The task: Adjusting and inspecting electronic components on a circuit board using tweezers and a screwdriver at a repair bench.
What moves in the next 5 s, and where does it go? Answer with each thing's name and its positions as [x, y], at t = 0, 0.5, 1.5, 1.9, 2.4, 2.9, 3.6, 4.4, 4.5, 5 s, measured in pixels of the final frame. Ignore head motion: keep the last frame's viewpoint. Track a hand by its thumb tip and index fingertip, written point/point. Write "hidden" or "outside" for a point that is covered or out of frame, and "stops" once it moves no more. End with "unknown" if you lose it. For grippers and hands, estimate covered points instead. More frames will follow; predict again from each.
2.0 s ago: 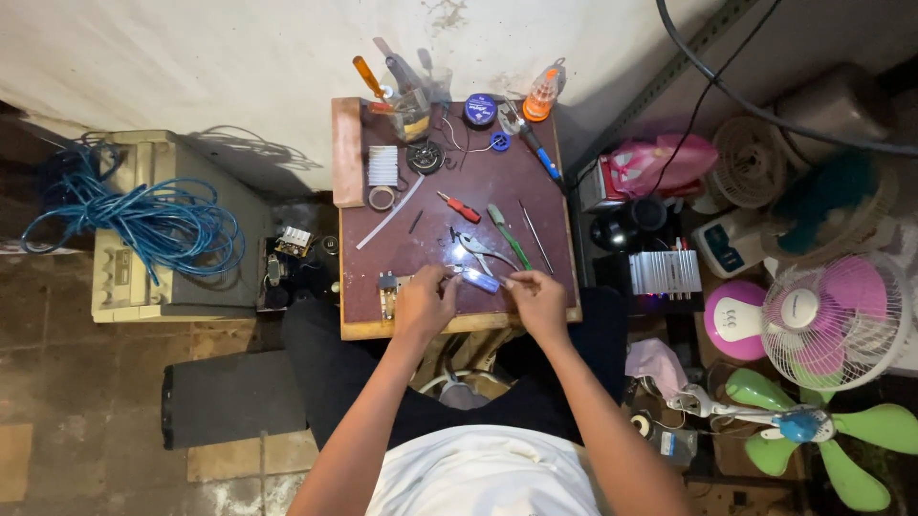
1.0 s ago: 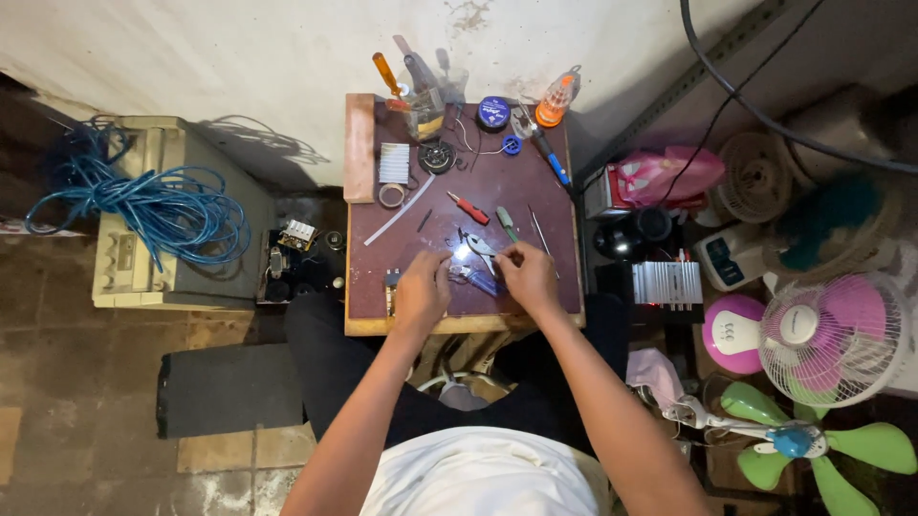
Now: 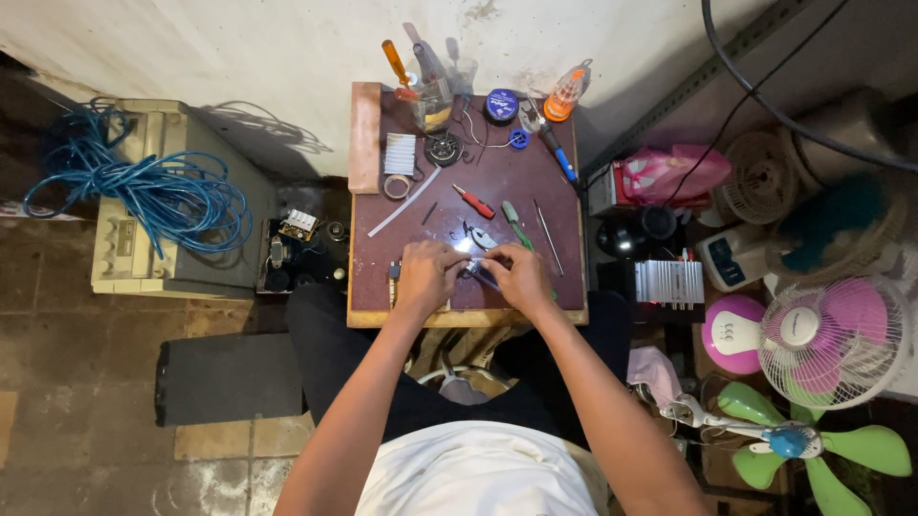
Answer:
left hand: [464, 266]/[466, 261] [463, 266]/[466, 261] [463, 270]/[469, 247] [461, 270]/[468, 247] [457, 270]/[457, 269] [456, 270]/[459, 270] [454, 268]/[458, 266] [449, 259]/[447, 262] [447, 258]/[445, 259] [446, 256]/[442, 239]
right hand: [483, 265]/[483, 257] [481, 265]/[481, 258] [481, 263]/[479, 258] [476, 266]/[474, 262] [473, 263]/[472, 260] [472, 267]/[473, 265] [470, 269]/[468, 252] [501, 242]/[506, 238] [506, 238]/[509, 230] [523, 241]/[528, 233]

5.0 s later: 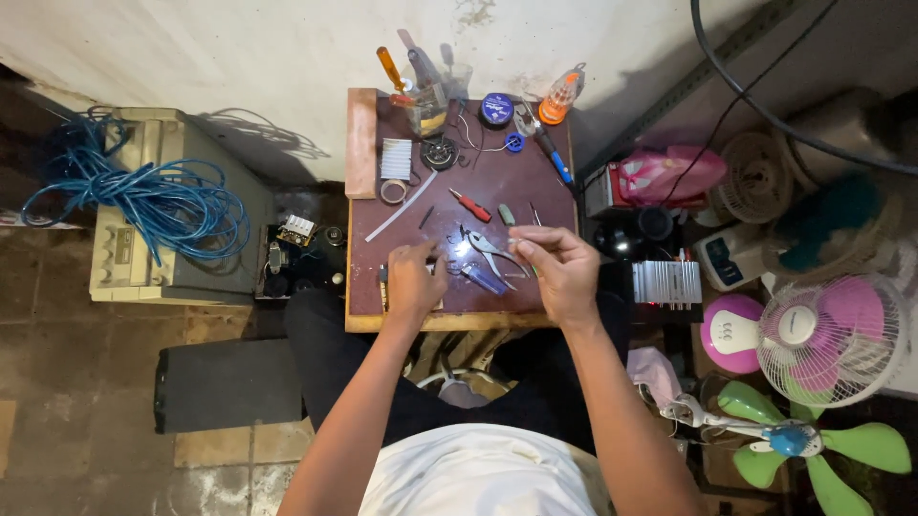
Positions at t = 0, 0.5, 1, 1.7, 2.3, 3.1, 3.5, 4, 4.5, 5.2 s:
small circuit board: [386, 288] [386, 288] [386, 288] [386, 288] [386, 288] [423, 290] [436, 274] [403, 232] stops
lit LED with wire leads: [460, 249] [470, 255] [470, 255] [470, 255] [470, 255] [470, 255] [470, 255] [472, 225] stops
left hand: [444, 259]/[439, 243] [515, 285]/[519, 277] [517, 293]/[519, 289] [444, 302]/[446, 278] [454, 301]/[461, 287] [435, 313]/[419, 255] [437, 252]/[436, 228] [461, 233]/[463, 230] [464, 232]/[469, 229] [459, 239]/[465, 234]
right hand: [519, 244]/[524, 235] [532, 281]/[542, 281] [516, 301]/[523, 286] [490, 267]/[486, 254] [477, 279]/[475, 274] [501, 255]/[501, 255] [494, 244]/[492, 235] [488, 228]/[486, 221] [480, 229]/[476, 222] [476, 231]/[474, 226]

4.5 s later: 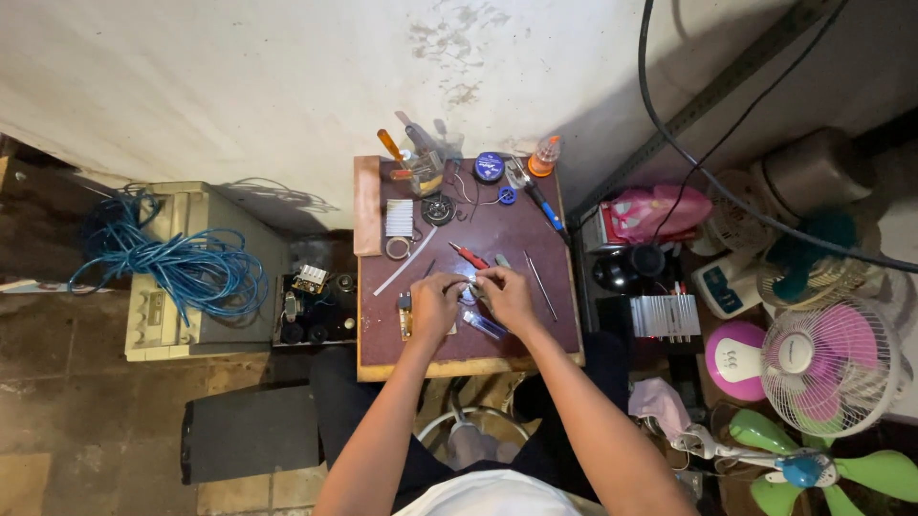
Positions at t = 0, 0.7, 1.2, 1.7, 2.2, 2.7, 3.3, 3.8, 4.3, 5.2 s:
left hand: [465, 284]/[469, 282] [461, 291]/[465, 287] [468, 295]/[470, 284] [460, 292]/[458, 291] [460, 296]/[460, 296] [458, 296]/[454, 297] [456, 297]/[459, 300] [460, 296]/[462, 301] [452, 287]/[456, 281] [456, 288]/[457, 286]
right hand: [479, 280]/[475, 274] [477, 282]/[474, 277] [481, 287]/[473, 283] [479, 284]/[476, 279] [473, 290]/[470, 286] [475, 288]/[474, 284] [474, 291]/[473, 289] [472, 289]/[468, 290] [463, 282]/[464, 276] [488, 261]/[483, 263]

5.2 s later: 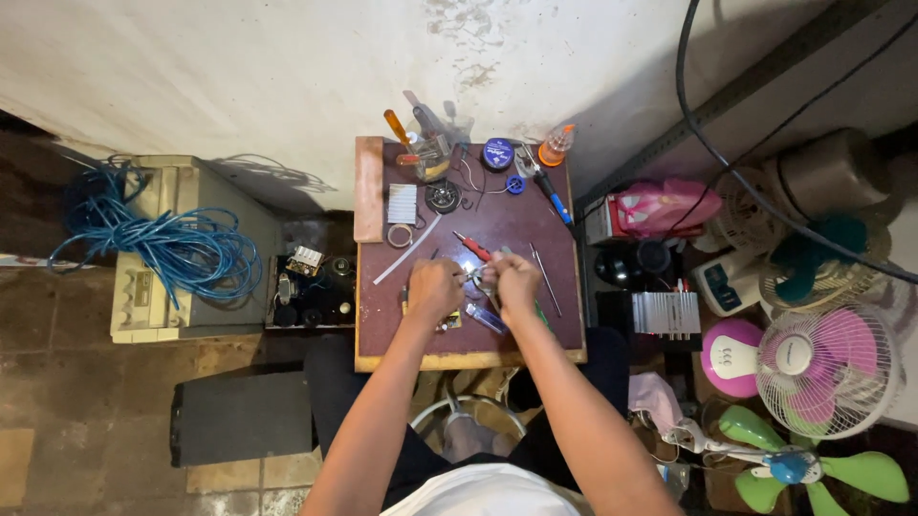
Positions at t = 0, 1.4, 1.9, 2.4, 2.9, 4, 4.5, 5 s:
left hand: [462, 281]/[463, 279] [455, 280]/[460, 275] [449, 280]/[451, 267] [488, 289]/[481, 279] [463, 273]/[459, 270] [470, 279]/[471, 277] stops
right hand: [497, 255]/[491, 257] [520, 262]/[521, 266] [521, 313]/[519, 312] [516, 316]/[518, 309] [532, 272]/[528, 264] [538, 252]/[535, 250] [489, 269]/[493, 264] [485, 271]/[487, 264]

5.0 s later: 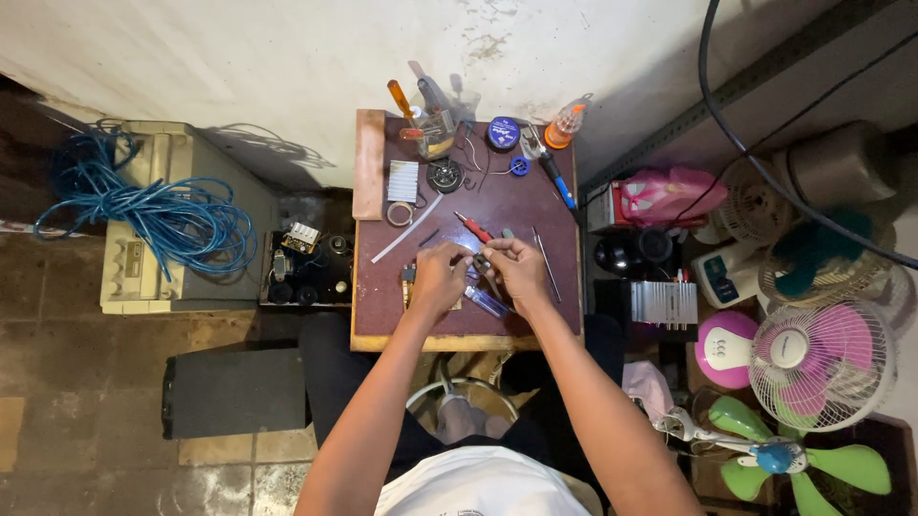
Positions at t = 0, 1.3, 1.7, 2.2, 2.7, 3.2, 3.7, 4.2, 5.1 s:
left hand: [470, 259]/[473, 257] [469, 260]/[472, 259] [468, 263]/[471, 264] [466, 267]/[471, 261] [463, 272]/[466, 273] stops
right hand: [485, 252]/[487, 244] [488, 261]/[486, 253] [488, 260]/[484, 257] [486, 265]/[485, 262] [480, 268]/[477, 267] [480, 267]/[481, 262] [478, 271]/[477, 269] [473, 273]/[472, 265] [472, 268]/[472, 264]

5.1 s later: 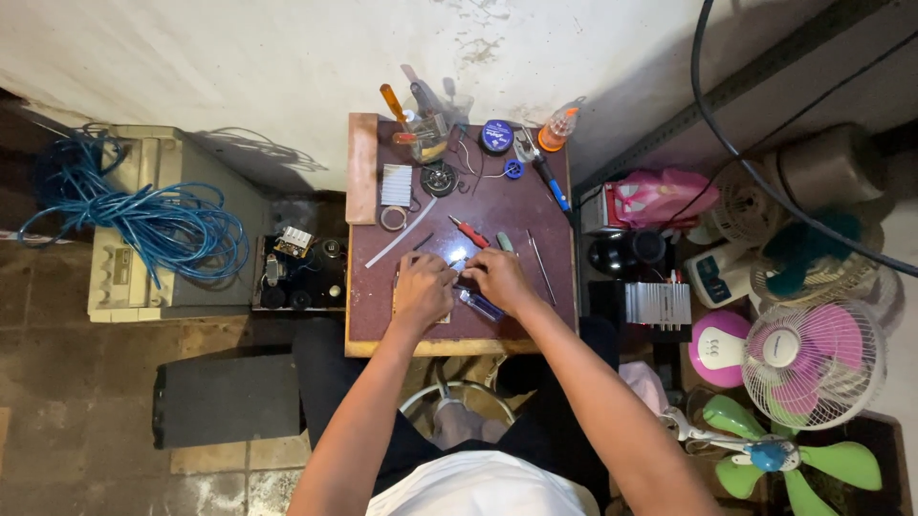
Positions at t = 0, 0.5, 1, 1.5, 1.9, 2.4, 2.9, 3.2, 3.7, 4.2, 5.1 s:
small circuit board: [406, 301] [406, 301] [406, 301] [406, 301] [406, 301] [406, 301] [406, 301] [406, 301] [425, 301] [426, 307] [442, 311]
left hand: [450, 278]/[455, 280] [453, 278]/[456, 281] [450, 279]/[456, 282] [452, 281]/[455, 282] [455, 283]/[455, 280] [453, 284]/[454, 282] [465, 284]/[464, 268] [461, 280]/[462, 276] [419, 295]/[393, 276] [421, 298]/[396, 280] [459, 326]/[450, 286]
right hand: [466, 271]/[465, 267] [474, 275]/[471, 272] [471, 276]/[470, 275] [469, 276]/[469, 275] [467, 274]/[467, 272] [466, 276]/[464, 273] [475, 269]/[466, 261] [475, 270]/[467, 265] [464, 280]/[463, 279] [462, 283]/[464, 285] [468, 286]/[465, 290]

